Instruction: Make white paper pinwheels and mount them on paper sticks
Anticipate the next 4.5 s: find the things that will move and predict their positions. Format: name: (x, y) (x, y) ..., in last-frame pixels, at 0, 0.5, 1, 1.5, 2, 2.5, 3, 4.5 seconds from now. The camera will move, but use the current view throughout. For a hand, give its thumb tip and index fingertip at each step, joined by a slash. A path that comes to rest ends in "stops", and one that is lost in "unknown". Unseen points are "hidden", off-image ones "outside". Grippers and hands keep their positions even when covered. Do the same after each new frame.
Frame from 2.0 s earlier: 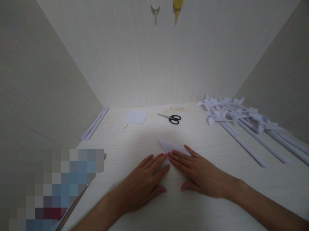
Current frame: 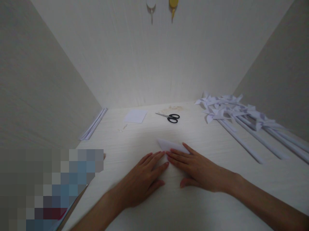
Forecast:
white folded paper square: (171, 148) (166, 145) (175, 145) (167, 152) (169, 149) (166, 148) (167, 149) (178, 148)
left hand: (162, 182)/(170, 164) (161, 178)/(169, 166) (172, 158)/(175, 145) (171, 158)/(166, 141) (172, 162)/(167, 142) (176, 167)/(175, 147) (177, 166)/(175, 146) (183, 160)/(174, 141)
right hand: (180, 187)/(166, 159) (179, 183)/(165, 160) (178, 183)/(165, 161) (179, 180)/(165, 160) (180, 162)/(171, 156) (169, 159)/(165, 141) (167, 160)/(165, 139) (184, 157)/(179, 142)

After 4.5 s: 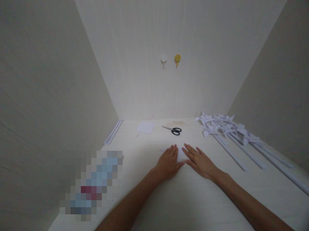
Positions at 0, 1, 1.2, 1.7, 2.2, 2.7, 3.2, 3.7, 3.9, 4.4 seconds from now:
white folded paper square: (181, 154) (179, 149) (170, 155) (175, 153) (181, 154) (178, 152) (176, 152) (177, 157) stops
left hand: (184, 162)/(178, 149) (170, 162)/(168, 148) (171, 162)/(167, 147) (170, 161)/(166, 147) (184, 161)/(179, 148) (178, 159)/(174, 147) (172, 158)/(170, 147) (170, 161)/(171, 155) (170, 161)/(171, 158) (171, 165)/(168, 154)
right hand: (185, 161)/(182, 149) (162, 167)/(160, 147) (168, 163)/(166, 145) (185, 160)/(181, 148) (185, 161)/(181, 148) unknown

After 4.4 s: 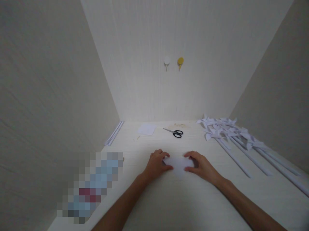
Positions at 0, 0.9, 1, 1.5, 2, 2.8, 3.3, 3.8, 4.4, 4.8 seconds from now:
white folded paper square: (179, 163) (171, 153) (169, 148) (157, 142) (158, 141) (161, 141) (161, 141) (162, 142) stops
black-handled scissors: (174, 133) (174, 133) (174, 133) (174, 133) (175, 135) (189, 150) (187, 161) (185, 166) stops
left hand: (172, 169)/(170, 157) (170, 155)/(169, 156) (168, 153)/(168, 155) (161, 148)/(160, 146) (161, 147)/(160, 145) (164, 149)/(164, 148) stops
right hand: (185, 168)/(185, 158) (177, 166)/(181, 175) (172, 162)/(176, 171) (176, 131)/(176, 133) (178, 136)/(179, 136) (188, 157)/(193, 160) (187, 167)/(196, 171) (184, 172)/(194, 176) stops

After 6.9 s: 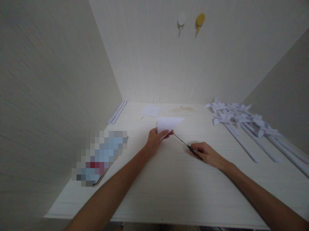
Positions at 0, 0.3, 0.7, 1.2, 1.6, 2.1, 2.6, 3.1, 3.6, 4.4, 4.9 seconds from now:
white folded paper square: (168, 124) (168, 125) (168, 125) (168, 125) (168, 125) (168, 125) (167, 124) (167, 124) (166, 123) (160, 122) (159, 122)
black-handled scissors: (189, 147) (189, 147) (189, 147) (189, 147) (189, 147) (189, 147) (188, 147) (188, 147) (188, 146) (187, 123) (182, 118)
left hand: (169, 130)/(171, 130) (170, 130)/(171, 130) (169, 131)/(171, 130) (170, 130)/(171, 130) (170, 131)/(171, 130) (169, 130)/(170, 130) (169, 130)/(170, 129) (169, 129)/(169, 129) (169, 130)/(169, 128) (163, 128)/(163, 127) (163, 128)/(163, 125)
right hand: (188, 151)/(197, 157) (188, 152)/(196, 157) (189, 152)/(197, 158) (189, 152)/(197, 157) (188, 152)/(197, 157) (188, 152)/(197, 157) (188, 151)/(195, 157) (187, 150)/(195, 156) (187, 150)/(195, 156) (189, 126)/(194, 127) (183, 119)/(186, 120)

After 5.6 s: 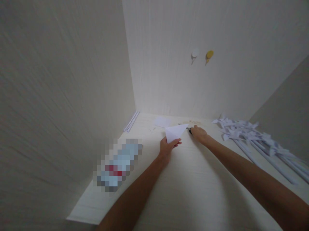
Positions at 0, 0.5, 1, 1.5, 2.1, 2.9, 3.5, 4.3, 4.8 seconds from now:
white folded paper square: (174, 133) (174, 133) (177, 135) (185, 141) (187, 140) (188, 141) (186, 144) stops
left hand: (180, 139)/(178, 138) (179, 140)/(178, 138) (181, 141)/(179, 140) (187, 147)/(185, 148) (188, 143)/(187, 144) (184, 140)/(185, 144) (181, 136)/(179, 144) (185, 142)/(182, 141) (186, 146)/(182, 139)

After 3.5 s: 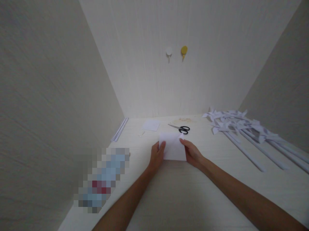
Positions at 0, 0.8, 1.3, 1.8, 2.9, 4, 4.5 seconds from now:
left hand: (166, 140)/(166, 148) (171, 145)/(169, 144) (172, 150)/(169, 142) stops

